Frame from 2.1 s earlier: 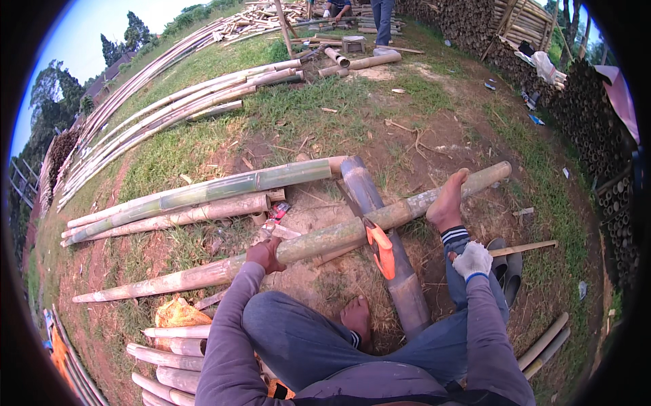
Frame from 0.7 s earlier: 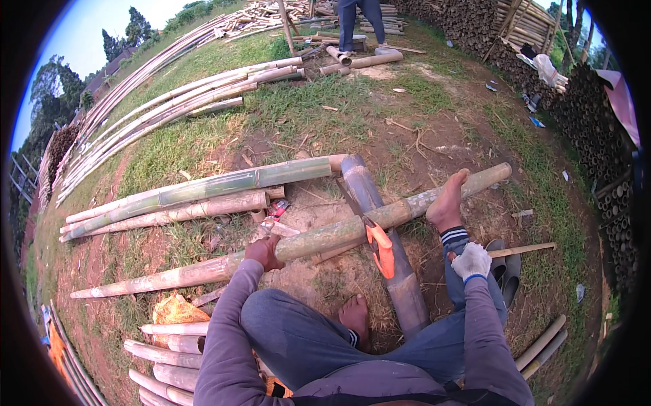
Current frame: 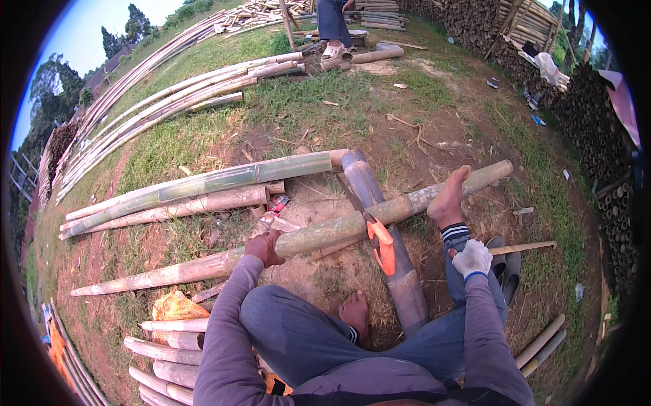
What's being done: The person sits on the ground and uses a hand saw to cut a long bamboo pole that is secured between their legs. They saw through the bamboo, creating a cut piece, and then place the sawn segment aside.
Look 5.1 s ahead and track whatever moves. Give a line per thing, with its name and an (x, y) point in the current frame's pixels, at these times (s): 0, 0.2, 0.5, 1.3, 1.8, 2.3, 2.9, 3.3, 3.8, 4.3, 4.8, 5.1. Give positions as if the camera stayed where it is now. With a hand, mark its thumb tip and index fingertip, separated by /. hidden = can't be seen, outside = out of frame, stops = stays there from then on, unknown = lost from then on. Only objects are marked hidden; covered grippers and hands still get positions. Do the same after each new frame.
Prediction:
right hand: (453, 252)/(471, 247) (453, 252)/(471, 246) (454, 253)/(471, 247) (370, 243)/(379, 237) (371, 242)/(381, 235) (371, 241)/(381, 237) (372, 242)/(381, 238) stops

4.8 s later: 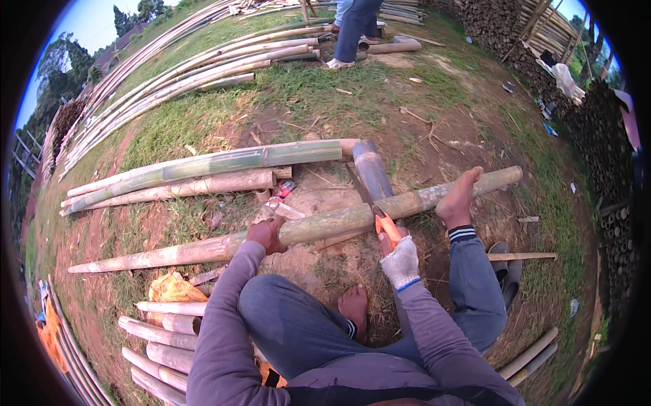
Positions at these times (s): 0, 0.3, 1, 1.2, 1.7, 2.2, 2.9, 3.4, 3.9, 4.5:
hand saw with orange handle: (379, 214) (379, 215) (376, 216) (374, 213) (375, 211) (377, 212) (391, 245) (397, 250) (397, 248) (381, 212)
right hand: (382, 236)/(388, 232) (383, 235)/(388, 232) (384, 233)/(388, 232) (388, 230)/(388, 227) (388, 230)/(390, 228) (389, 229)/(390, 228) (406, 280)/(412, 276) (403, 283)/(411, 279) (404, 282)/(412, 277) (386, 232)/(394, 233)

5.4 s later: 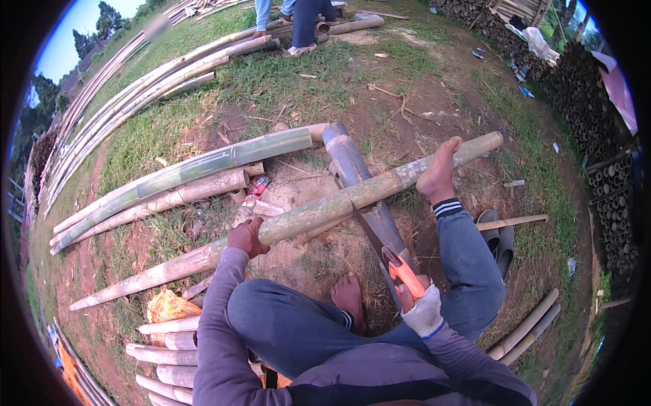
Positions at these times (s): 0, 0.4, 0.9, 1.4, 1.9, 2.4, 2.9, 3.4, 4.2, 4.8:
hand saw with orange handle: (387, 255) (379, 243) (371, 233) (358, 208) (357, 199) (356, 197) (356, 197) (356, 197) hidden hidden
left hand: (268, 249)/(260, 224) (263, 247)/(255, 219) (262, 246)/(253, 219) (266, 247)/(260, 217) (266, 244)/(259, 213) (273, 213)/(263, 185) (298, 31)/(293, 35) (361, 165)/(370, 152) (564, 137)/(554, 135) (572, 149)/(564, 141)
right hand: (399, 288)/(404, 280) (379, 272)/(389, 266) (373, 266)/(383, 260) (368, 235)/(379, 234) (354, 222)/(372, 208) (558, 269)/(569, 261) (472, 112)/(474, 108) outside unknown

